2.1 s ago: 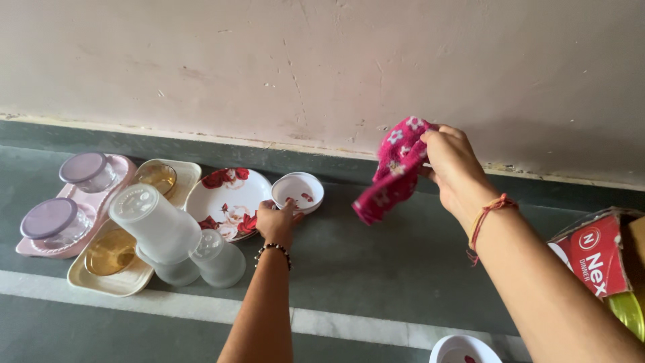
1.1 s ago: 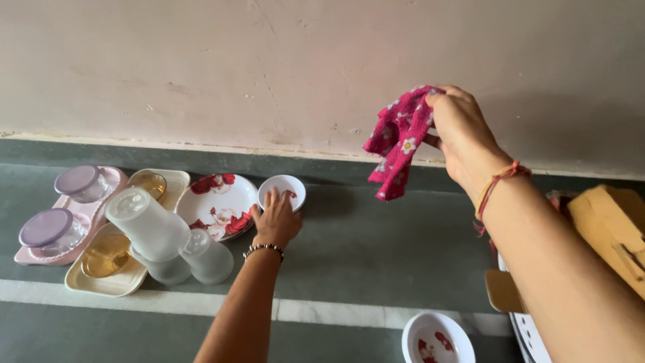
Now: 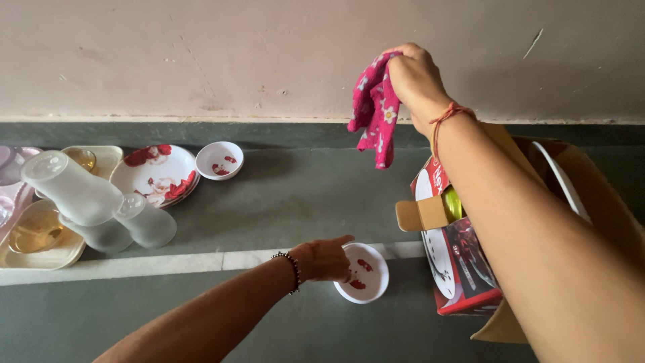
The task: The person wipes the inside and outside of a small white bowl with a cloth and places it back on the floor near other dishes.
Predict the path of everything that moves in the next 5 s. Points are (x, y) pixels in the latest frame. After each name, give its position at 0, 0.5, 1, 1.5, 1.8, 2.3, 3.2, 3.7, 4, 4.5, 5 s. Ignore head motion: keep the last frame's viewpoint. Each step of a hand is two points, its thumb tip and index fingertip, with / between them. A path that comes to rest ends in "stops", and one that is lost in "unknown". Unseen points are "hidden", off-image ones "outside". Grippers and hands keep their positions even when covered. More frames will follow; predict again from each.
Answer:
pink floral cloth: (375, 106) (381, 91) (357, 87) outside outside outside hidden outside outside outside outside
small white bowl with red flowers: (362, 271) (350, 202) (252, 63) hidden hidden hidden outside outside outside outside outside
left hand: (320, 274)/(328, 283) (336, 216)/(344, 213) (228, 13)/(231, 28) outside outside unknown
right hand: (399, 69)/(381, 59) (401, 47)/(412, 32) outside outside unknown

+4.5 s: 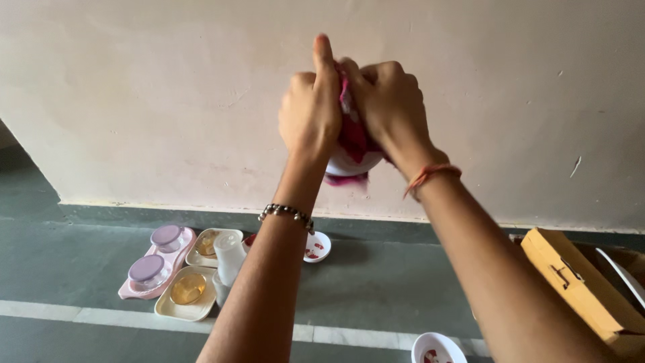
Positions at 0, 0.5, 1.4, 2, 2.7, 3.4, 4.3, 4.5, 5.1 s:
pink floral cloth: (350, 126) (375, 78) (350, 133) (404, 87) (408, 66) (350, 68) (399, 71) (425, 78) (331, 89)
small white bowl with red flowers: (353, 146) (337, 86) (346, 153) (350, 90) (360, 72) hidden (355, 89) (353, 77) (344, 90)
left hand: (316, 48)/(336, 99) (250, 33)/(308, 72) (300, 43)/(331, 65) (271, 54)/(305, 75) (294, 16)/(323, 62) (313, 58)/(344, 68) (291, 49)/(316, 63) (292, 80)/(316, 76) (289, 69)/(321, 83)
right hand: (347, 62)/(357, 112) (377, 20)/(357, 30) (332, 75)/(342, 112) (403, 36)/(383, 48) (399, 1)/(382, 22) (361, 26)/(366, 26) (388, 22)/(371, 41) (415, 45)/(391, 55) (328, 50)/(338, 37)

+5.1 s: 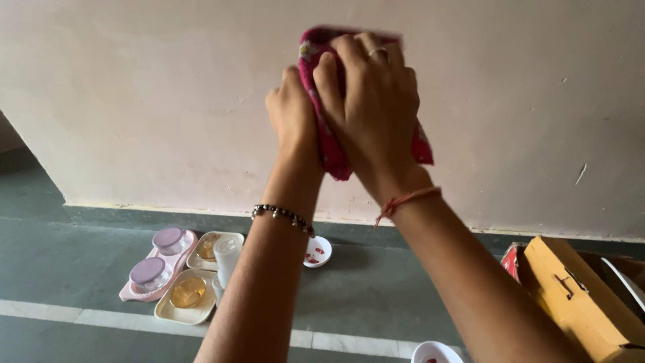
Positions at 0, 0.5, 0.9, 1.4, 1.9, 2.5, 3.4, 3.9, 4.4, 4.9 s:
pink floral cloth: (333, 91) (363, 91) (413, 81) (381, 107) (445, 70) (351, 61) (339, 49) (398, 75) (382, 91) (348, 71)
small white bowl with red flowers: (346, 91) (338, 103) (363, 91) (355, 121) (403, 72) (330, 53) (313, 76) (368, 76) (366, 110) (371, 91)
left hand: (291, 71)/(323, 84) (279, 27)/(317, 53) (303, 46)/(330, 71) (311, 55)/(332, 84) (355, 34)/(385, 56) (330, 37)/(376, 45) (307, 43)/(357, 46) (330, 42)/(380, 47) (354, 54)/(394, 71) (302, 29)/(372, 46)
right hand: (329, 53)/(339, 39) (360, 25)/(350, 56) (420, 31)/(401, 45) (371, 53)/(365, 73) (467, 42)/(443, 42) (363, 37)/(359, 27) (332, 63)/(330, 44) (430, 34)/(403, 44) (389, 41)/(374, 71) (344, 73)/(344, 42)

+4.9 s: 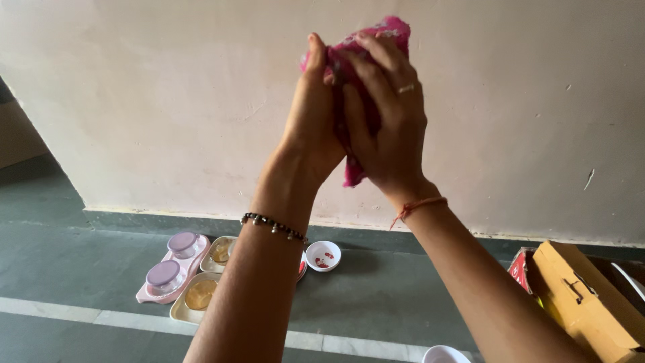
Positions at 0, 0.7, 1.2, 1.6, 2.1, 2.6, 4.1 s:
pink floral cloth: (358, 81) (405, 87) (338, 89) (412, 93) (331, 79) (366, 125) (358, 127)
small white bowl with red flowers: (380, 99) (388, 74) (389, 87) (390, 98) (317, 58) (363, 155) (363, 151)
left hand: (314, 41)/(381, 56) (372, 45)/(408, 48) (333, 57)/(382, 65) (372, 63)/(415, 75) (303, 55)/(351, 57) (328, 84)/(345, 108) (294, 56)/(340, 67)
right hand: (354, 82)/(355, 54) (430, 47)/(396, 52) (341, 61)/(347, 40) (420, 47)/(399, 65) (338, 68)/(342, 41) (367, 82)/(368, 117) (340, 79)/(342, 110)

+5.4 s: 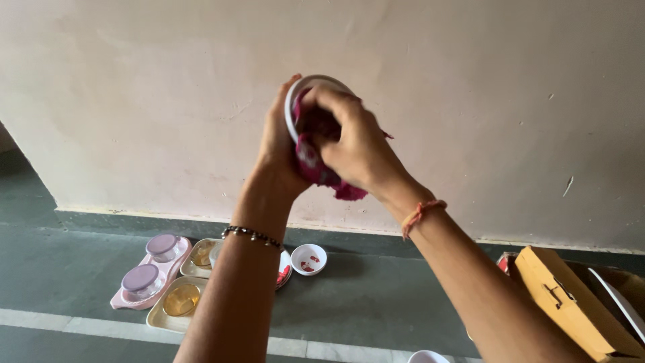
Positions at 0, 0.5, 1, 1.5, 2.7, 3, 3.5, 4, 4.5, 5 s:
pink floral cloth: (322, 146) (342, 119) (332, 174) (327, 139) (343, 155) (330, 168) (329, 145) (314, 163) (303, 145) (305, 86)
small white bowl with red flowers: (317, 113) (327, 132) (328, 113) (327, 92) (317, 103) (317, 102) (316, 107) (308, 99) (318, 89) (312, 101)
left hand: (293, 73)/(343, 95) (320, 77)/(361, 96) (312, 70)/(346, 95) (304, 63)/(344, 83) (288, 53)/(341, 73) (287, 52)/(331, 75) (298, 53)/(344, 74) (287, 55)/(324, 67) (287, 51)/(324, 66) (325, 79)/(342, 85)
right hand: (326, 132)/(306, 100) (337, 124)/(316, 109) (327, 128)/(328, 110) (333, 101)/(333, 86) (325, 129)/(307, 99) (314, 133)/(298, 87) (329, 121)/(305, 76) (301, 119)/(286, 82) (315, 112)/(294, 111) (332, 64)/(329, 91)

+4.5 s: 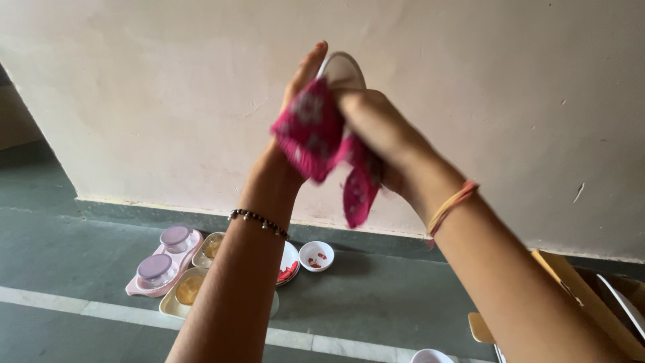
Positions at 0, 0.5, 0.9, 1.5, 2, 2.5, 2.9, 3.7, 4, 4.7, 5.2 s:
pink floral cloth: (324, 139) (330, 81) (324, 161) (367, 121) (402, 93) (354, 78) (361, 80) (384, 112) (404, 104) (376, 123) (403, 101)
small white bowl with red flowers: (341, 86) (334, 98) (329, 107) (371, 77) (381, 107) (336, 86) (328, 110) (352, 111) (351, 70) (351, 145) (351, 95)
left hand: (313, 48)/(348, 63) (348, 77)/(363, 83) (307, 65)/(341, 89) (355, 54)/(367, 62) (401, 107)/(387, 57) (279, 74)/(324, 89) (272, 84)/(299, 83) (285, 17)/(324, 83) (262, 75)/(291, 89) (318, 47)/(347, 64) (269, 67)/(310, 73)
right hand: (338, 108)/(317, 106) (358, 60)/(352, 88) (329, 151)/(330, 124) (354, 116)/(352, 111) (390, 56)/(379, 68) (381, 32)/(349, 38) (384, 45)/(367, 41) (372, 38)/(387, 81) (376, 63)/(371, 87) (374, 83)/(355, 96) (380, 78)/(373, 106)

